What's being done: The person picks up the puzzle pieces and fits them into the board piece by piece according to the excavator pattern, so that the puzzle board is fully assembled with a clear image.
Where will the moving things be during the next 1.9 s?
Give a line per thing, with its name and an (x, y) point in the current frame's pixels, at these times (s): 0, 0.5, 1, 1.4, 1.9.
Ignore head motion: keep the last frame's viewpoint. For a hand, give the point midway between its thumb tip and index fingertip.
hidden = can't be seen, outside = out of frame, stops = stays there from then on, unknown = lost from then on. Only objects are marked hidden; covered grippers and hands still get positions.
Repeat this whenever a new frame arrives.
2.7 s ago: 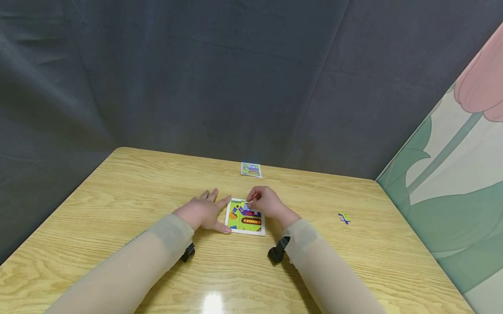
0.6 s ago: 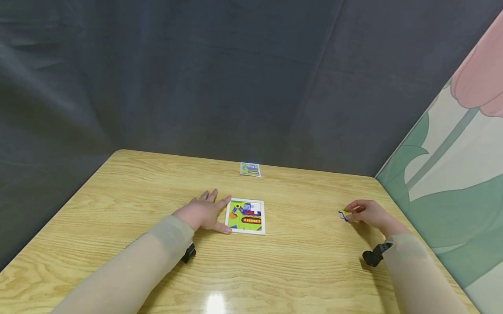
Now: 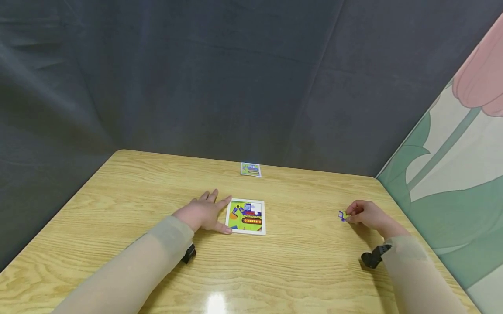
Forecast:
green and blue corner puzzle piece: (343, 215) (342, 216) (340, 216) (335, 216) (321, 214)
right hand: (352, 217) (350, 218) (347, 219) (343, 218) (327, 211)

